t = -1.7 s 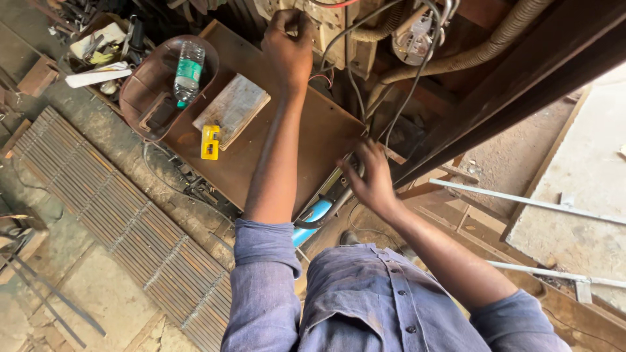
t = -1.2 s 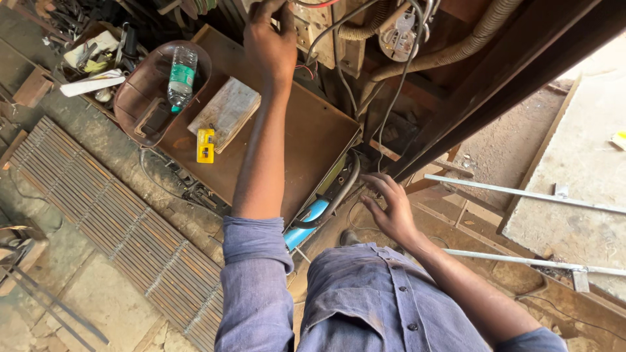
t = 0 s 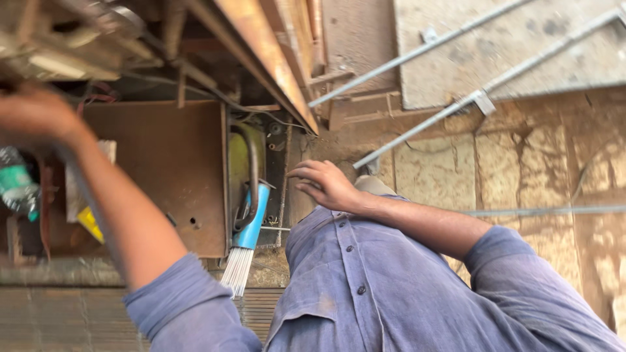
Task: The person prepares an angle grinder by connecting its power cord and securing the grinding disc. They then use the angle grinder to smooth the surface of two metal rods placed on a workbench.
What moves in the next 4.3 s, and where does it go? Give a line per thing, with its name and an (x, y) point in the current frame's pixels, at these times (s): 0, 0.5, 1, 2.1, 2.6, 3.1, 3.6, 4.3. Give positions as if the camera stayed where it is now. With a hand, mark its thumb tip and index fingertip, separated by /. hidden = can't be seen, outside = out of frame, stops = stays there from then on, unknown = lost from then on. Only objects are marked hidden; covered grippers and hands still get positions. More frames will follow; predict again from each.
left hand: (15, 82)/(8, 88) outside (427, 244)/(416, 230) outside outside outside outside outside
right hand: (298, 190)/(290, 178) (326, 191)/(318, 178) (376, 195)/(368, 183) (598, 217)/(593, 208) outside outside outside outside

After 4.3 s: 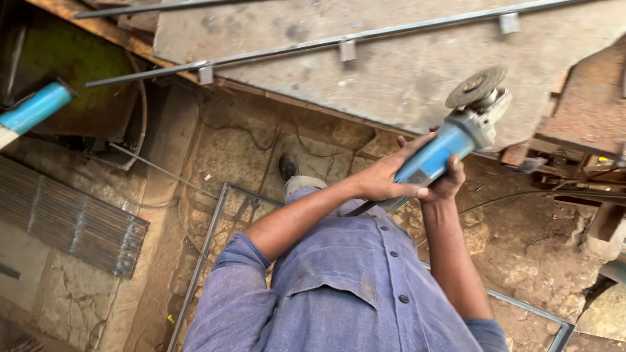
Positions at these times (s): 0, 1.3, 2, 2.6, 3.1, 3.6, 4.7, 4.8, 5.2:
blue angle grinder: (448, 145) (296, 48) (264, 41) (271, 46) (276, 42) (302, 45) (269, 43) (258, 45) (258, 54)
long metal rod with welded tabs: (328, 42) (328, 42) (286, 48) (287, 50) (288, 47) (294, 45) (287, 49) stops
left hand: (422, 198)/(433, 135) (187, 74)/(172, 48) (173, 34)/(171, 40) (178, 34)/(170, 40) (177, 33)/(170, 38) (182, 35)/(177, 40) (176, 31)/(182, 37) (177, 30)/(179, 38) (176, 30)/(177, 36)
right hand: (456, 160)/(437, 128) (276, 52)/(304, 28) (249, 62)/(275, 24) (256, 64)/(284, 27) (255, 54)/(291, 25) (283, 58)/(314, 33) (252, 59)/(285, 29) (243, 65)/(270, 30) (238, 66)/(268, 41)

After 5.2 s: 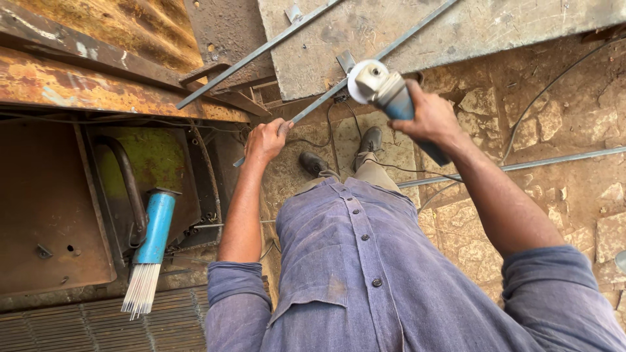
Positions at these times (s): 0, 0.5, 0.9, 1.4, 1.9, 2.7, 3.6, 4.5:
blue angle grinder: (395, 102) (401, 88) (409, 80) (526, 22) (520, 16) (553, 6) outside outside
long metal rod with welded tabs: (342, 83) (345, 77) (354, 71) (385, 62) (398, 49) (386, 48) (387, 47) (419, 36)
left hand: (291, 123)/(285, 128) (288, 120)/(283, 126) (290, 117)/(284, 122) (287, 119)/(277, 124) (282, 121)/(273, 127) (273, 120)/(262, 115) (273, 117)/(259, 124) (271, 110)/(260, 113)
right hand: (392, 124)/(407, 85) (399, 110)/(417, 72) (406, 108)/(428, 62) (509, 36)/(547, 10) (509, 36)/(543, 2) (535, 24)/outside (521, 17)/outside (550, 13)/outside

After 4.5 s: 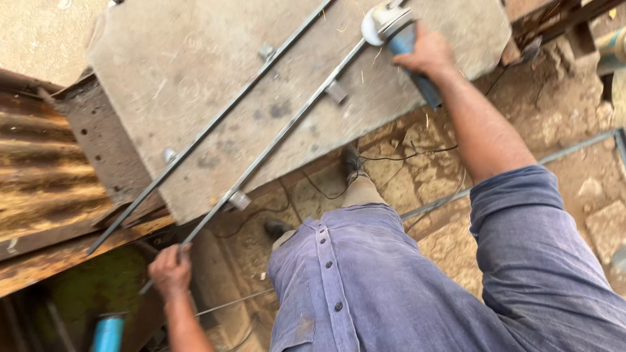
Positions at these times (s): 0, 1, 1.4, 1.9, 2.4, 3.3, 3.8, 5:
blue angle grinder: (401, 43) outside (450, 11) (431, 27) outside outside outside outside
long metal rod with welded tabs: (289, 127) (310, 90) (310, 89) (310, 87) (309, 90) (322, 84) (314, 83) (306, 93)
left hand: (187, 243)/(179, 248) (347, 48)/(347, 44) (347, 47)/(347, 44) (345, 48)/(345, 46) (346, 48)/(346, 46) (362, 52)/(352, 37) (351, 51)/(344, 50) (351, 45)/(348, 46)
right hand: (395, 62)/(418, 24) (448, 14)/outside (445, 32)/outside (428, 47)/(441, 12) (453, 9)/outside outside (464, 7)/outside (441, 11)/outside

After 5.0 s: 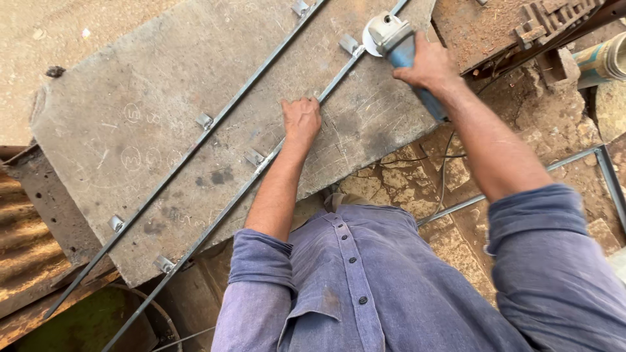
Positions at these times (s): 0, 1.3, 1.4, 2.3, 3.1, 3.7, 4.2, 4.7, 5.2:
blue angle grinder: (402, 55) (398, 61) (393, 66) (554, 58) (507, 12) (505, 11) (503, 13) (522, 6) (612, 16)
long metal rod with welded tabs: (271, 156) (273, 157) (273, 157) (308, 137) (347, 138) (348, 136) (345, 136) (345, 139) (368, 130)
left hand: (312, 107)/(311, 106) (313, 107)/(313, 106) (315, 106)/(315, 105) (301, 143)/(298, 148) (400, 75)/(399, 71) (401, 74)/(400, 70) (401, 75)/(400, 72) (401, 75)/(399, 74) (426, 68)/(415, 67)
right hand: (396, 74)/(420, 40) (392, 84)/(415, 47) (388, 88)/(408, 49) (527, 70)/(574, 32) (500, 30)/outside (497, 34)/outside (496, 34)/outside (511, 27)/outside (601, 17)/outside

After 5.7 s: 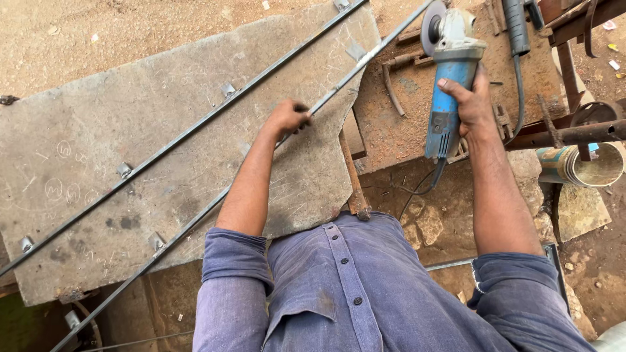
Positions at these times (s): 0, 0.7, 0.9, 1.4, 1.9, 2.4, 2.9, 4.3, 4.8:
blue angle grinder: (452, 78) (425, 75) (400, 70) (402, 94) (401, 95) (451, 100) (460, 138) (420, 231) (345, 213)
long metal rod with welded tabs: (274, 149) (261, 173) (260, 173) (259, 172) (258, 176) (246, 207) (178, 297) stops
long metal rod with welded tabs: (188, 140) (188, 140) (188, 140) (188, 140) (188, 140) (188, 140) (188, 140) (174, 203) (139, 225)
left hand: (311, 115)/(310, 117) (303, 123)/(304, 119) (309, 124)/(305, 119) (309, 123)/(306, 117) (306, 123)/(310, 120) (316, 116)/(314, 118) (217, 260)/(217, 240) (126, 258)/(121, 257) (147, 212)/(149, 214)
right hand: (440, 84)/(470, 60) (412, 88)/(441, 47) (393, 84)/(417, 37) (398, 110)/(409, 67) (397, 112)/(411, 70) (444, 100)/(448, 88) (454, 115)/(439, 111) (427, 229)/(413, 216) (330, 209)/(349, 179)

